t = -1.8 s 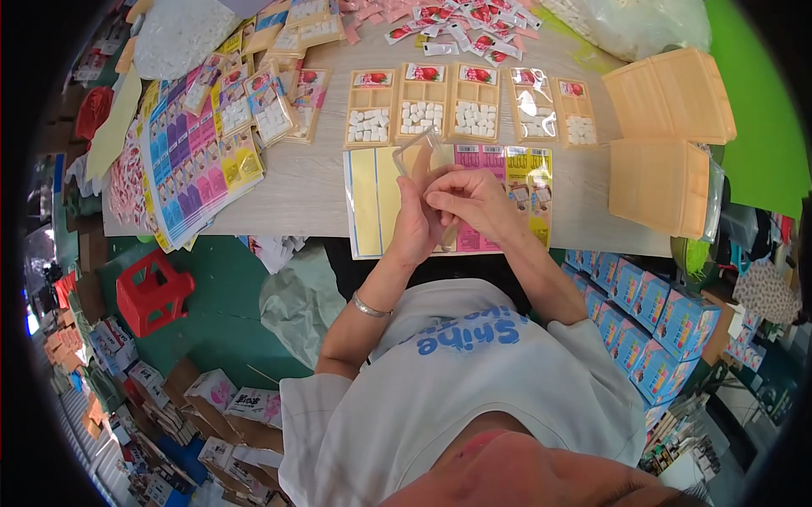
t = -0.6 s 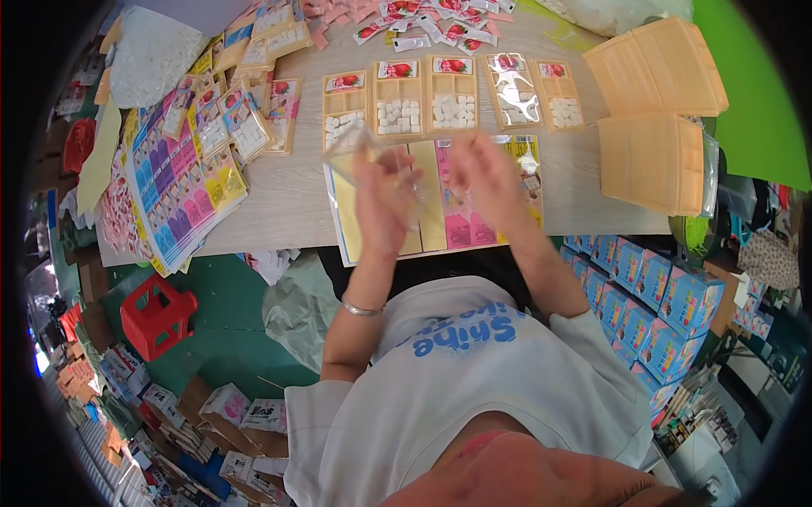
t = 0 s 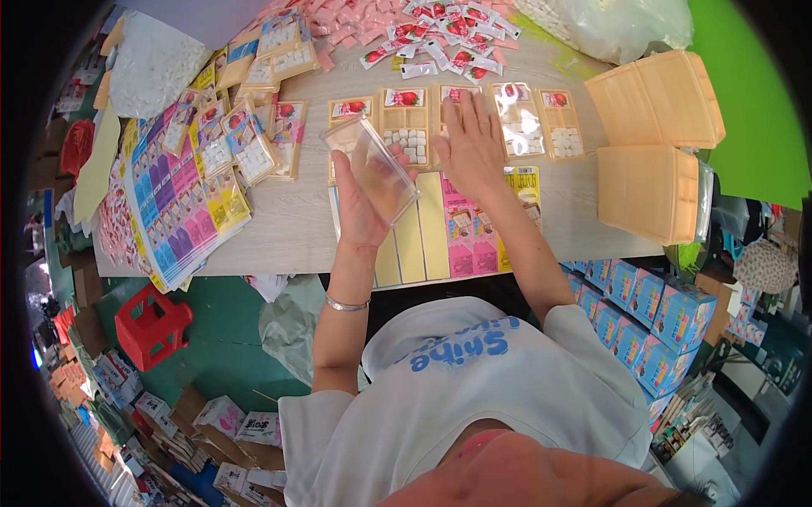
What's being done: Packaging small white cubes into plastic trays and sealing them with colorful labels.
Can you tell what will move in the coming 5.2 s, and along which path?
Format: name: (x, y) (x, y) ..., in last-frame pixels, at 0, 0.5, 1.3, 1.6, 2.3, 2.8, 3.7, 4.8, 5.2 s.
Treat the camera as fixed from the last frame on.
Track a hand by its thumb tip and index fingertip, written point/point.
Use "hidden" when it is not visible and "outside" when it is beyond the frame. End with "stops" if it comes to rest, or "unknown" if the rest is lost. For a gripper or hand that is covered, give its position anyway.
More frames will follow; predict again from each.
stack of clear plastic lids: (370, 170) (401, 194) (307, 193) (326, 187) (380, 204) (304, 209) (321, 127) (709, 194) (710, 203)
clear plastic lid: hidden hidden hidden hidden hidden (397, 150) (408, 119) stops
left hand: (332, 152)/(376, 133) (355, 199)/(402, 157) (277, 181)/(305, 163) (286, 175)/(321, 153) (332, 208)/(384, 165) (290, 196)/(288, 172) (345, 134)/(305, 112) (446, 135)/(425, 90) (461, 163)/(443, 115)
right hand: (440, 138)/(452, 99) (400, 228)/(393, 220) (428, 124)/(446, 107) (410, 144)/(415, 110) (382, 228)/(371, 227) (381, 158)/(378, 171) (370, 163)/(379, 141) (724, 213)/(723, 206) (696, 254)/(708, 245)

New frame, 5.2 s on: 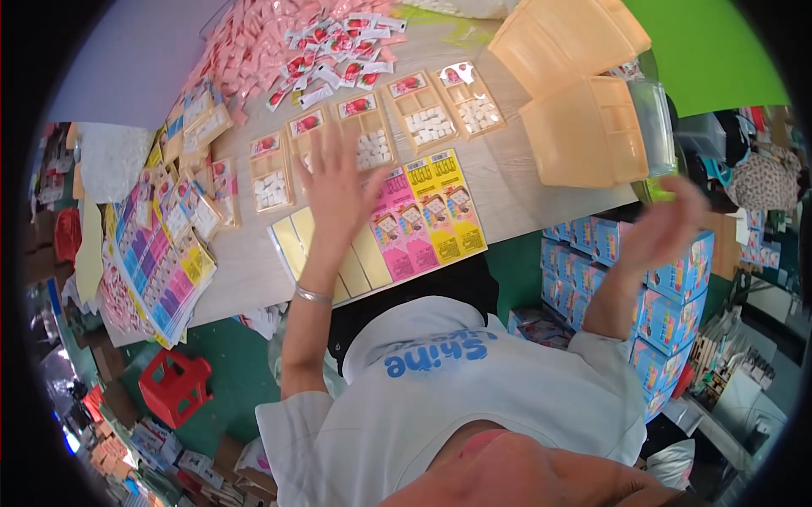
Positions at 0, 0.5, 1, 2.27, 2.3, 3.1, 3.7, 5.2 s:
beige tray of white cubes: (270, 172) (270, 172) (270, 172) (270, 172) (270, 172) (275, 171) (318, 195) hidden
pink label strip: (387, 228) (387, 228) (391, 253) (271, 159) (271, 159) (271, 164) (322, 198) hidden
left hand: (381, 167)/(348, 128) (392, 240)/(364, 206) (360, 208)/(356, 209) (260, 158)/(258, 166) (261, 158)/(259, 165) (272, 165)/(269, 171) (286, 231)/(268, 223) (332, 195)/(320, 173)
right hand: (652, 189)/(665, 175) (391, 210)/(384, 193) (386, 219)/(379, 213) (292, 148)/(303, 117) (292, 148)/(303, 118) (290, 150)/(289, 120) (344, 198)/(342, 185) (399, 188)/(395, 179)

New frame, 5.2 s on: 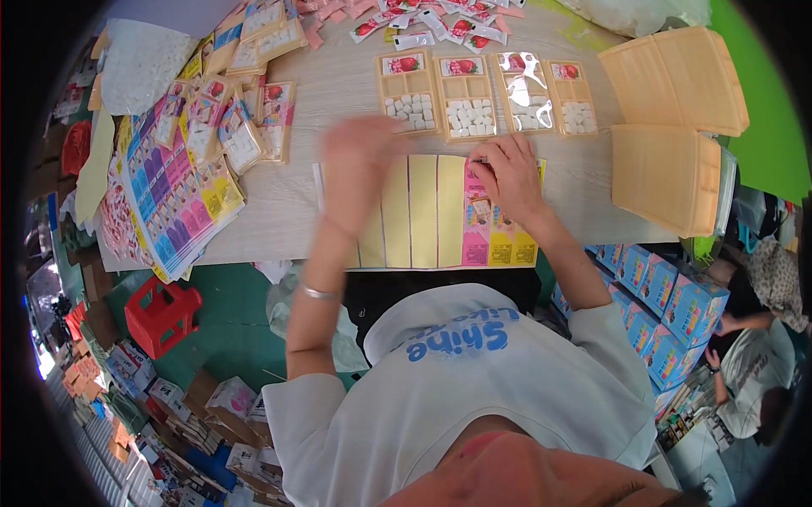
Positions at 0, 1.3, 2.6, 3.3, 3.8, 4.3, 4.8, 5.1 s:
beige tray of white cubes: (407, 93) (407, 93) (439, 89) (428, 145) (417, 195) (446, 245) (206, 96) hidden
clear plastic lid: (407, 93) (407, 93) (438, 89) (427, 146) (414, 199) (446, 247) (206, 96) hidden
pink label strip: (477, 212) (405, 85) (438, 82) (433, 142) (437, 194) (445, 249) (204, 90) hidden
left hand: (406, 155)/(399, 127) (381, 82)/(376, 97) (433, 85)/(417, 87) (410, 152)/(401, 130) (414, 199)/(404, 174) (428, 251)/(432, 230) (194, 96)/(190, 92) (470, 163)/(466, 144)
right hand: (476, 165)/(476, 155) (441, 79)/(465, 44) (448, 76)/(464, 42) (461, 146)/(461, 117) (454, 198)/(454, 186) (446, 251)/(440, 232) (508, 173)/(503, 152) (501, 171)/(503, 154)

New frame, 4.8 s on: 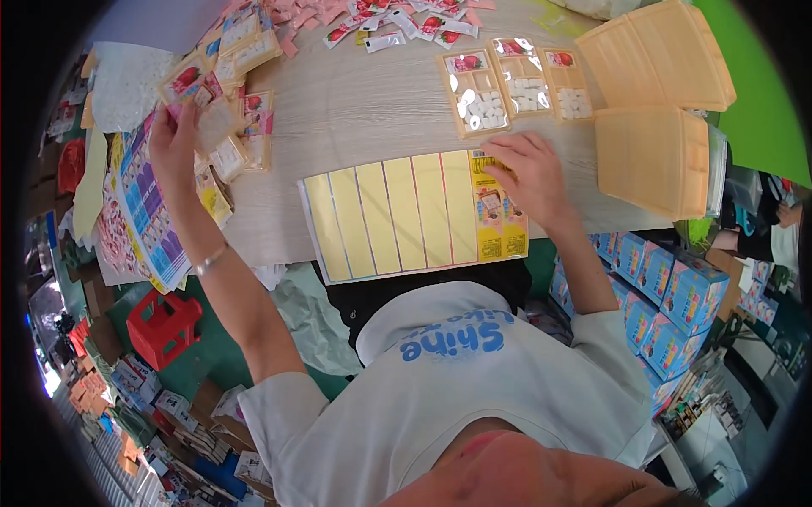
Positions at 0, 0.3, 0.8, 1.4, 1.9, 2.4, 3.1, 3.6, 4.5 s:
beige tray of white cubes: (473, 93) (473, 93) (473, 93) (474, 86) (456, 102) (455, 104) (466, 97) (459, 141) (321, 113)
clear plastic lid: (473, 93) (473, 93) (473, 93) (474, 86) (456, 102) (455, 104) (466, 97) (459, 141) (321, 113)
yellow label strip: (488, 207) (488, 207) (480, 207) (594, 301) (462, 93) (455, 91) (466, 88) (471, 148) (326, 105)
left hand: (190, 102)/(186, 98) (455, 158)/(450, 139) (463, 152)/(451, 151) (510, 112)/(496, 66) (429, 95)/(427, 101) (439, 98)/(414, 107) (454, 93)/(420, 71) (428, 148)/(417, 128) (299, 114)/(303, 88)
right hand: (494, 167)/(487, 146) (488, 165)/(489, 148) (490, 179)/(489, 172) (609, 313)/(631, 272) (494, 81)/(509, 52) (477, 85)/(502, 53) (499, 90)/(526, 61) (473, 158)/(476, 137) (505, 140)/(521, 111)

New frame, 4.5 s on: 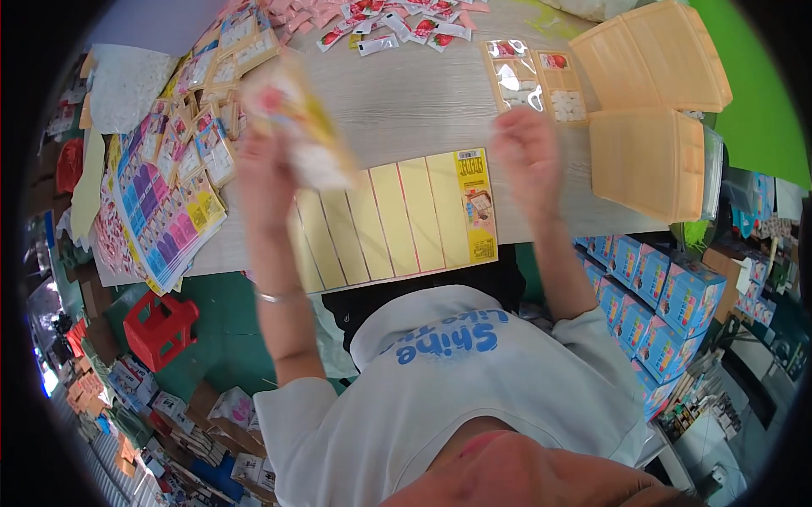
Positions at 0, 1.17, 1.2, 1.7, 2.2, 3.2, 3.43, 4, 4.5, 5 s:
beige tray of white cubes: (514, 76) (514, 76) (514, 76) (514, 76) (514, 76) (514, 76) (468, 91) (484, 90) (475, 168) (449, 261)
yellow label strip: (477, 205) (477, 205) (477, 205) (479, 209) (636, 382) (461, 93) (461, 94) (462, 99) (468, 160) (450, 221)
left hand: (275, 126)/(280, 99) (442, 158)/(436, 157) (442, 158)/(436, 157) (442, 156)/(435, 155) (443, 160)/(438, 145) (438, 96)/(421, 100) (438, 96)/(417, 103) (440, 102)/(419, 86) (424, 168)/(403, 137) (419, 215)/(438, 190)
right hand: (488, 142)/(503, 112) (481, 174)/(465, 162) (479, 172)/(463, 160) (473, 167)/(461, 154) (673, 350)/(672, 339) (487, 92)/(505, 81) (479, 93)/(503, 82) (500, 96)/(520, 81) (470, 169)/(473, 151) (487, 194)/(474, 189)

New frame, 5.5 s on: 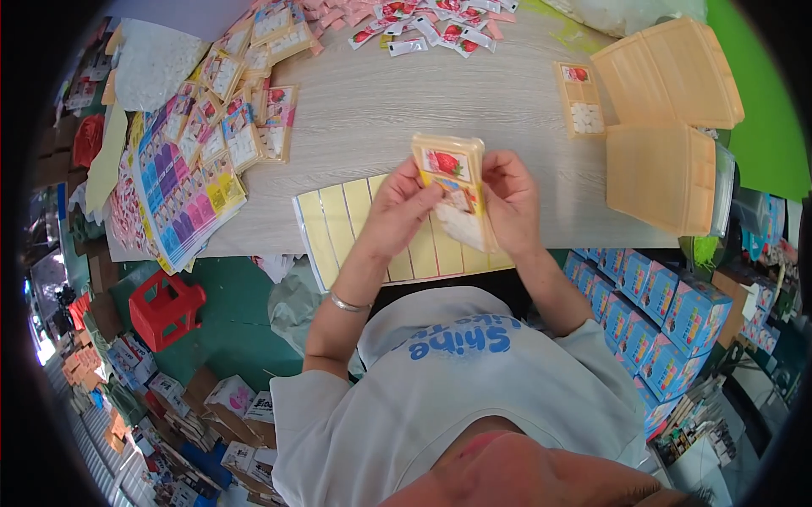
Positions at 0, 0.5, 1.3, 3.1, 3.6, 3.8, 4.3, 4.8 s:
beige tray of white cubes: (453, 191) (230, 48) hidden hidden hidden hidden hidden hidden
beige tray of white cubes: (580, 100) (530, 98) (474, 96) stops
colorful label sheets: (403, 231) (403, 231) (426, 259) (457, 212) (430, 235) (413, 256) (400, 261) (408, 297)
yellow label strip: (455, 195) (230, 49) hidden hidden hidden hidden hidden hidden
left hand: (436, 184)/(444, 152) (227, 51)/(210, 37) (315, 281)/(320, 271) (386, 196)/(372, 204) (310, 269)/(318, 221) (294, 270)/(311, 227) (292, 268)/(312, 223) (316, 274)/(341, 232)
right hand: (467, 188)/(477, 160) (516, 131)/(527, 99) (545, 245)/(528, 243) (552, 204)/(572, 199) (557, 205)/(573, 184) (560, 214)/(586, 174) (539, 229)/(534, 199) (555, 238)/(554, 221)

